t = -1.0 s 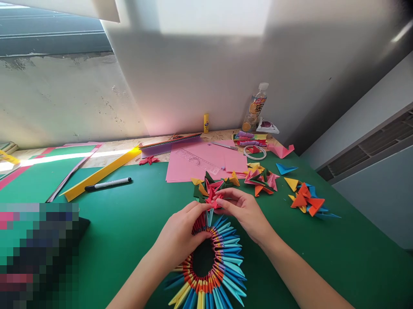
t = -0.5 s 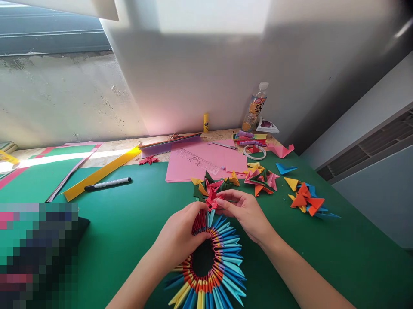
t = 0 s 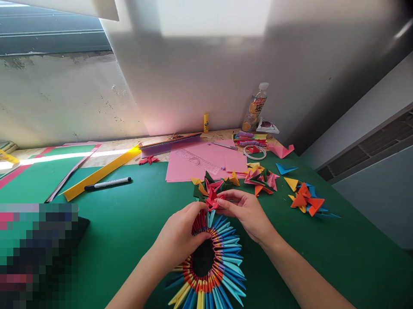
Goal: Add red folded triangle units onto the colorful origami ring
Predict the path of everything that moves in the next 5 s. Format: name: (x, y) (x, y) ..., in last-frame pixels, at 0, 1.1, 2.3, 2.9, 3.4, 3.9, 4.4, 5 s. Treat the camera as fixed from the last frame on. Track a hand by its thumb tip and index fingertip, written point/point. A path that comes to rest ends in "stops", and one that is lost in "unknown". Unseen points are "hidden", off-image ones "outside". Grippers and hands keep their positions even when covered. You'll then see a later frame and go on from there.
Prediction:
red folded triangle unit: (214, 203) (214, 204) (214, 205) (215, 203) (232, 206) (230, 210) (229, 209) (231, 197)
right hand: (217, 200)/(216, 197) (218, 201)/(218, 198) (216, 200)/(213, 194) (220, 198)/(219, 195) (222, 207)/(212, 204) (214, 216)/(213, 216) (215, 214)/(210, 216) (220, 196)/(222, 201)

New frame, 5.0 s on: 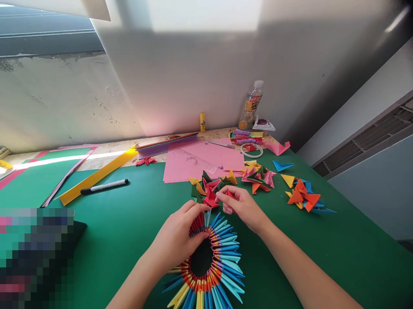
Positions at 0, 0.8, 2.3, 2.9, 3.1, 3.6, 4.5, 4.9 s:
red folded triangle unit: (228, 196) (221, 194) (210, 203) stops
right hand: (217, 195)/(219, 200) (218, 196)/(219, 189) (211, 201)/(213, 197) (209, 204)/(211, 199) (210, 203)/(211, 199) (210, 201)/(211, 198) (209, 201)/(212, 199) (209, 202)/(209, 197)

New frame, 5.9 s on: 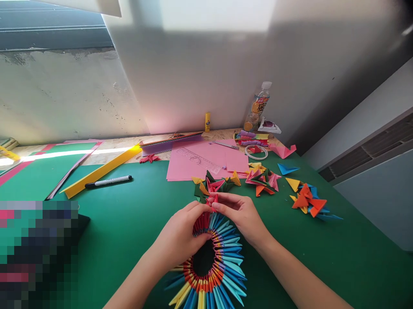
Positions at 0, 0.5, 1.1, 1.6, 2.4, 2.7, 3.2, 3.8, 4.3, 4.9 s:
red folded triangle unit: (212, 203) (212, 203) (211, 205) (208, 207) (207, 208) (204, 209) (199, 215) (196, 213) stops
left hand: (210, 235)/(215, 214) (209, 233)/(213, 214) (211, 232)/(213, 219) (208, 219)/(213, 198) (206, 212)/(206, 203) (204, 212)/(205, 203) (202, 210)/(200, 202) (202, 208)/(196, 204) stops
right hand: (212, 206)/(210, 195) (213, 203)/(209, 195) (211, 207)/(209, 199) (209, 208)/(211, 205) (212, 219)/(209, 208) (210, 220)/(206, 216) (205, 226)/(198, 214) (204, 227)/(202, 219) (203, 226)/(198, 218) (202, 226)/(197, 219)

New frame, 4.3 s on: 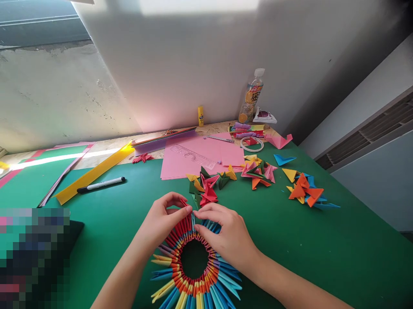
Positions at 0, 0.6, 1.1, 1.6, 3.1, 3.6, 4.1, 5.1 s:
left hand: (194, 207)/(188, 204) (194, 206)/(189, 203) (194, 207)/(189, 204) (195, 207)/(190, 202) (196, 207)/(193, 197) (195, 207)/(191, 202) stops
right hand: (197, 224)/(191, 216) (197, 225)/(191, 218) (194, 227)/(194, 225) (195, 228)/(195, 224) (195, 228)/(194, 223) (194, 228)/(193, 218) stops

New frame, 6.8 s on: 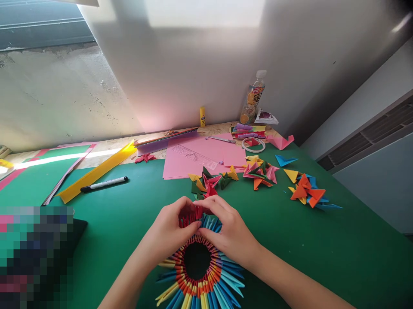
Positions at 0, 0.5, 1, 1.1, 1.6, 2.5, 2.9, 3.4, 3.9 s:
red folded triangle unit: (198, 212) (199, 212) (193, 219) (194, 219) (195, 217) (198, 216) stops
left hand: (197, 220)/(198, 216) (193, 239)/(198, 214) (195, 239)/(195, 203) (195, 239)/(197, 199) (193, 235)/(201, 199) (194, 237)/(203, 201) (194, 238)/(204, 203) stops
right hand: (200, 227)/(191, 205) (199, 231)/(195, 208) (201, 213)/(197, 209) (201, 212)/(198, 211) (202, 214)/(199, 210) (197, 220)/(199, 217) (198, 219)/(201, 218) (196, 221)/(199, 221) (195, 228)/(195, 219)

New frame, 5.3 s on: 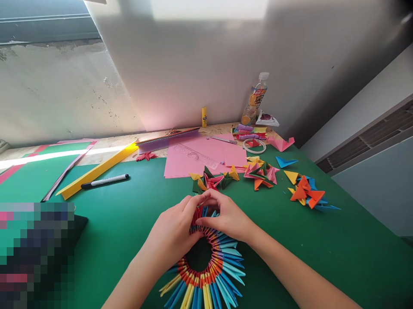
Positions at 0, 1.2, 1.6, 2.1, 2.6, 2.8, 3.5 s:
left hand: (196, 229)/(205, 201) (197, 227)/(202, 208) (197, 228)/(203, 209) stops
right hand: (196, 224)/(198, 205) (203, 204)/(199, 205) (203, 208)/(201, 205) (204, 207)/(204, 205) (217, 201)/(217, 201) (223, 195)/(220, 191) (221, 192)/(220, 191)

